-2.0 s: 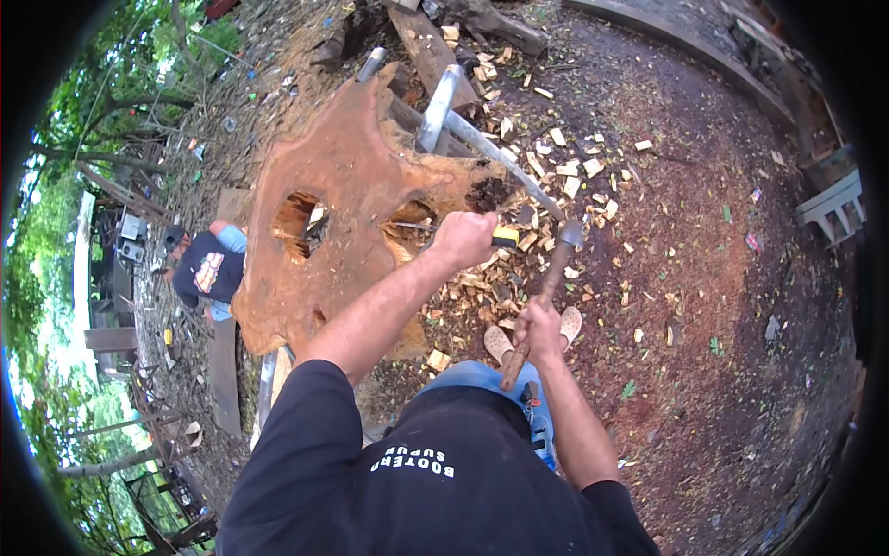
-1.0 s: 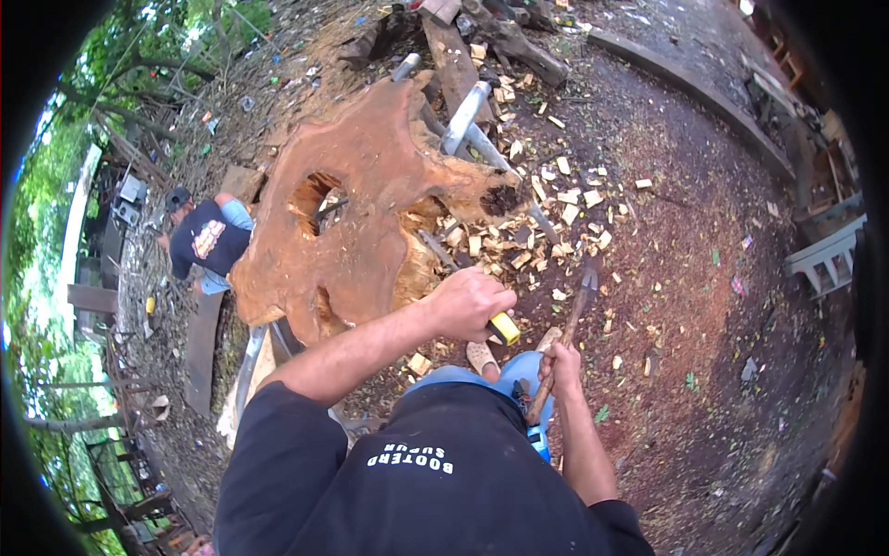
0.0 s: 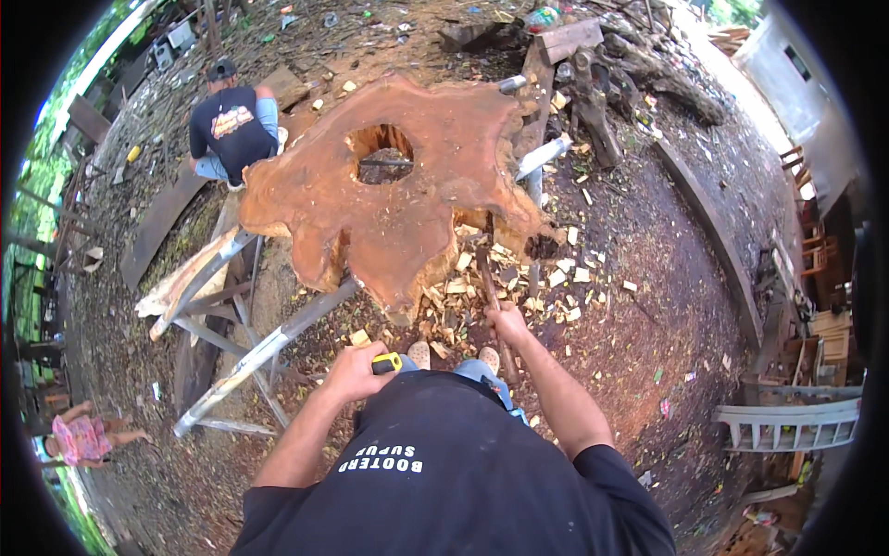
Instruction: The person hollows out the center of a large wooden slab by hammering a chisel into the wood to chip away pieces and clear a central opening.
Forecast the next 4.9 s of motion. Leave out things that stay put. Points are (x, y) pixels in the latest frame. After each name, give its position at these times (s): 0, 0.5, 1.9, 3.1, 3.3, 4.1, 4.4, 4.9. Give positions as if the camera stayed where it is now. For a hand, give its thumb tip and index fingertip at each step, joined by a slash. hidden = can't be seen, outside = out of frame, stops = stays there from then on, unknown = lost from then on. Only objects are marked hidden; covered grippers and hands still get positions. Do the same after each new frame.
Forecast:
chisel with yellow and black handle: (379, 364) (453, 357) (490, 301) (469, 276) (461, 278) (449, 274) (464, 280) (470, 268)
wooden-handled claw hammer: (493, 303) (537, 338) (463, 458) (463, 378) (441, 349) (462, 381) (458, 379) (479, 386)
left hand: (394, 370)/(385, 360) (465, 357)/(453, 345) (495, 306)/(504, 304) (476, 296)/(486, 290) (464, 295)/(476, 290) (443, 304)/(446, 291) (467, 298)/(477, 294) (477, 284)/(489, 280)
right hand: (488, 314)/(485, 312) (531, 338)/(534, 345) (473, 440)/(466, 443) (451, 361)/(455, 360) (434, 346)/(441, 344) (457, 370)/(463, 370) (450, 369)/(458, 368) (468, 370)/(476, 370)

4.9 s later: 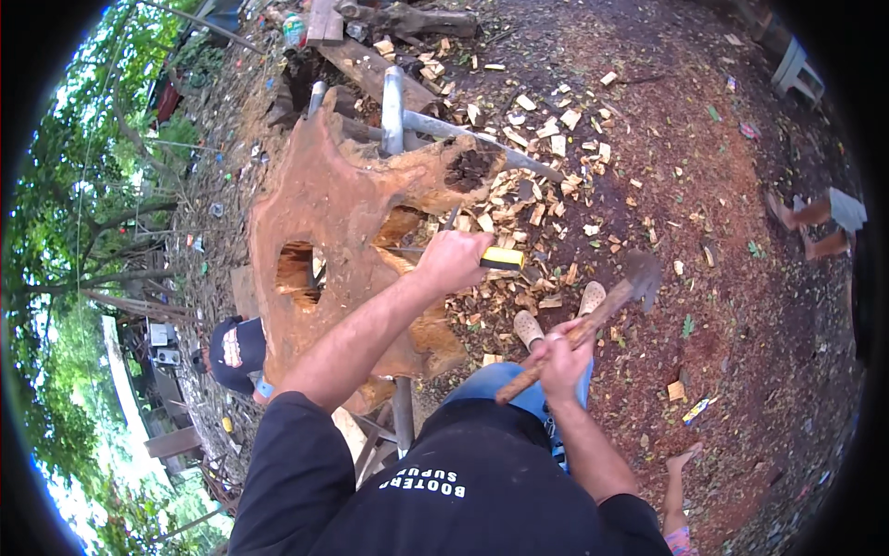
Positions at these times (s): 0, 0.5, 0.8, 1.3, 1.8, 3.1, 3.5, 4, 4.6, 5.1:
chisel with yellow and black handle: (456, 256) (455, 255) (451, 258) (453, 273) (458, 226) (446, 250) (449, 253) (432, 267) (466, 239) (456, 246)
wooden-handled claw hammer: (579, 334) (510, 331) (546, 339) (560, 334) (571, 340) (564, 328) (551, 330) (596, 343) (606, 341) (606, 336)
left hand: (477, 259)/(480, 244) (482, 259)/(479, 248) (477, 262)/(475, 249) (512, 305)/(484, 288) (536, 214)/(504, 221) (485, 255)/(480, 242) (485, 258)/(478, 244) (484, 263)/(461, 263) (521, 253)/(525, 227) (496, 246)/(513, 226)
right hand: (555, 332)/(562, 324) (512, 334)/(513, 326) (518, 338)/(526, 331) (547, 333)/(550, 326) (559, 334)/(564, 325) (539, 329)/(546, 319) (521, 332)/(529, 321) (582, 339)/(588, 331) (592, 336)/(597, 327) (592, 330)/(597, 321)

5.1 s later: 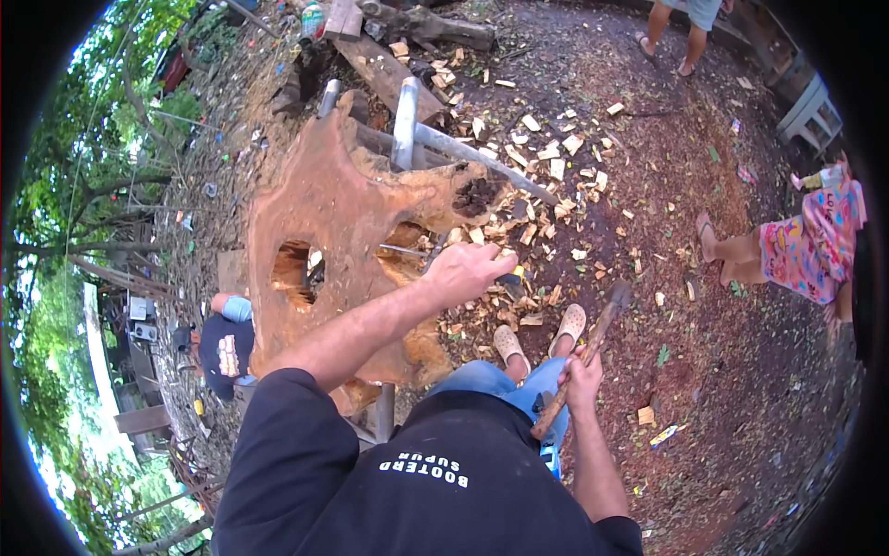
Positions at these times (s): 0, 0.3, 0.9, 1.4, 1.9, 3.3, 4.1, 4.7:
chisel with yellow and black handle: (454, 265) (453, 265) (447, 259) (447, 249) (446, 242) (464, 260) (464, 258) (456, 259)
wooden-handled claw hammer: (585, 361) (593, 353) (555, 339) (538, 328) (560, 340) (574, 372) (549, 342) (513, 326)
left hand: (492, 270)/(510, 254) (490, 270)/(510, 254) (487, 259)/(501, 248) (488, 244)/(496, 234) (495, 235)/(480, 223) (503, 273)/(498, 256) (499, 264)/(498, 250) (486, 261)/(490, 245)
right hand: (572, 355)/(578, 347) (577, 351)/(584, 341) (528, 330)/(535, 323) (520, 324)/(527, 315) (548, 336)/(550, 326) (565, 368)/(567, 357) (532, 338)/(538, 328) (503, 325)/(505, 315)

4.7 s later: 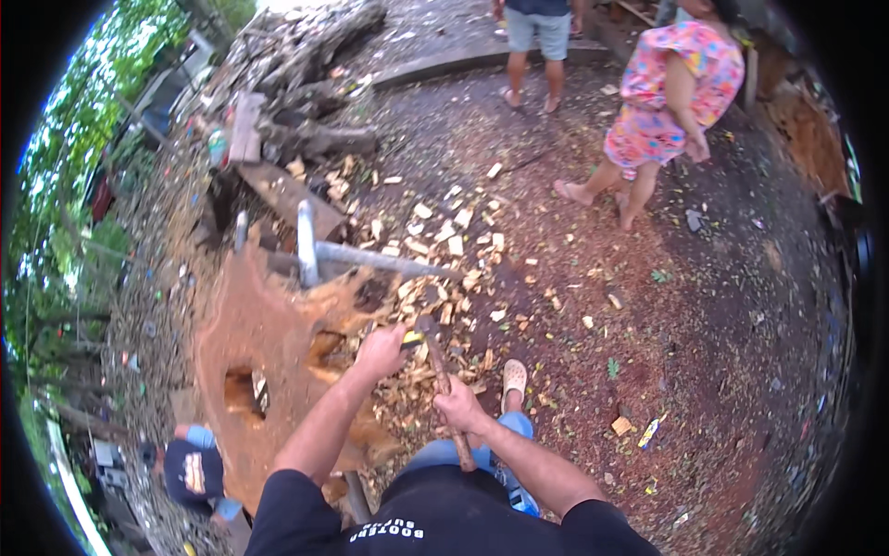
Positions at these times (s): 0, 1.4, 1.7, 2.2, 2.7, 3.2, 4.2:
chisel with yellow and black handle: (379, 349) (406, 369) (405, 368) (391, 357) (386, 356) (383, 353) (380, 365)
wooden-handled claw hammer: (447, 392) (517, 400) (524, 411) (516, 406) (509, 409) (447, 399) (473, 413)
left hand: (406, 344)/(406, 328) (440, 378)/(443, 360) (423, 370)/(427, 354) (414, 356)/(418, 343) (414, 350)/(413, 338) (410, 350)/(410, 336) (409, 368)/(406, 353)
right hand: (437, 394)/(437, 385) (507, 393)/(504, 389) (512, 402)/(512, 396) (505, 401)/(504, 395) (498, 400)/(496, 393) (436, 405)/(438, 395) (452, 418)/(456, 406)

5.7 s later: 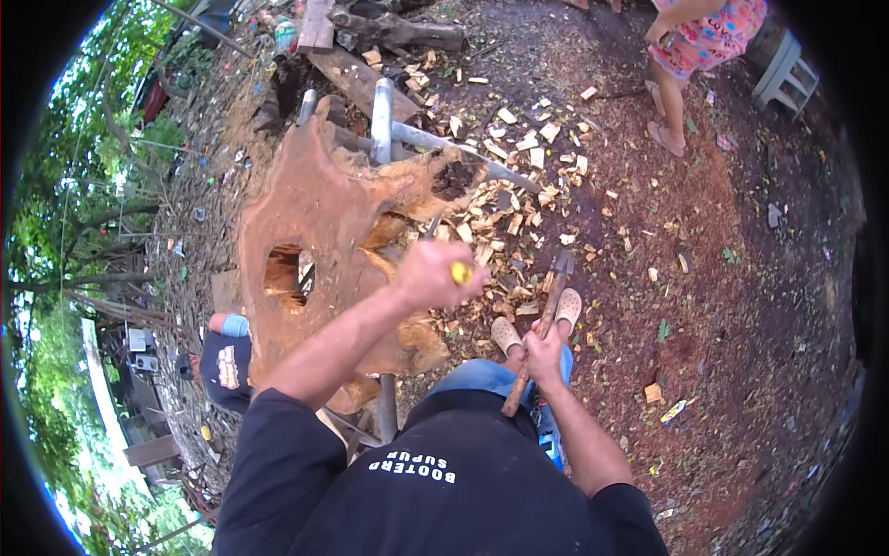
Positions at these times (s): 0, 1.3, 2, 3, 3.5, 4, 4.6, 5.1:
chisel with yellow and black handle: (433, 267) (439, 261) (480, 270) (462, 264) (453, 269) (468, 271) (452, 264) (455, 239)
wooden-handled claw hammer: (540, 334) (514, 326) (560, 337) (510, 326) (503, 326) (543, 328) (515, 328) (533, 325)
left hand: (485, 266)/(465, 265) (478, 276)/(474, 260) (529, 278)/(519, 265) (493, 267)/(492, 256) (483, 276)/(475, 264) (492, 273)/(490, 263) (478, 267)/(478, 256) (487, 241)/(482, 228)
right hand: (528, 330)/(533, 322) (489, 340)/(499, 328) (545, 340)/(550, 331) (503, 331)/(509, 323) (491, 334)/(495, 325) (528, 328)/(533, 318) (500, 329)/(503, 322) (519, 327)/(522, 315)

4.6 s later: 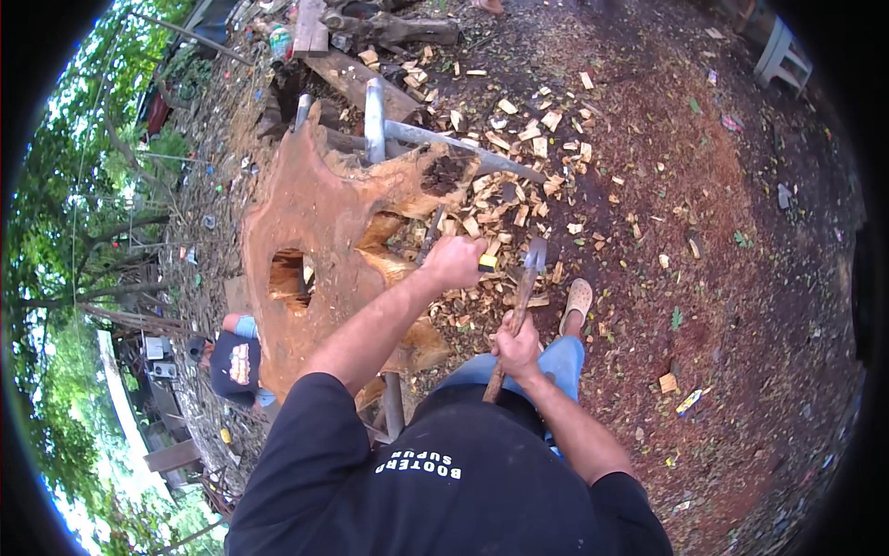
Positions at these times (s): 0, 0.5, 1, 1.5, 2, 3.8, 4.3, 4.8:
chisel with yellow and black handle: (450, 260) (450, 235) (442, 249) (448, 236) (451, 229) (439, 234) stops
wooden-handled claw hammer: (517, 321) (535, 318) (565, 311) (563, 321) (560, 303) (570, 311) (571, 306) (522, 294)
left hand: (476, 261)/(476, 250) (482, 234)/(476, 221) (499, 248)/(486, 227) (488, 241)/(500, 217) (484, 230)/(493, 214) (490, 230)/(480, 212) (477, 224)/(475, 215) (481, 223)/(474, 211)
right hand: (501, 323)/(505, 316) (521, 320)/(524, 308) (553, 311)/(555, 298) (551, 317)/(552, 308) (546, 297)/(550, 286) (561, 310)/(559, 299) (559, 302)/(558, 291) (512, 303)/(511, 287)

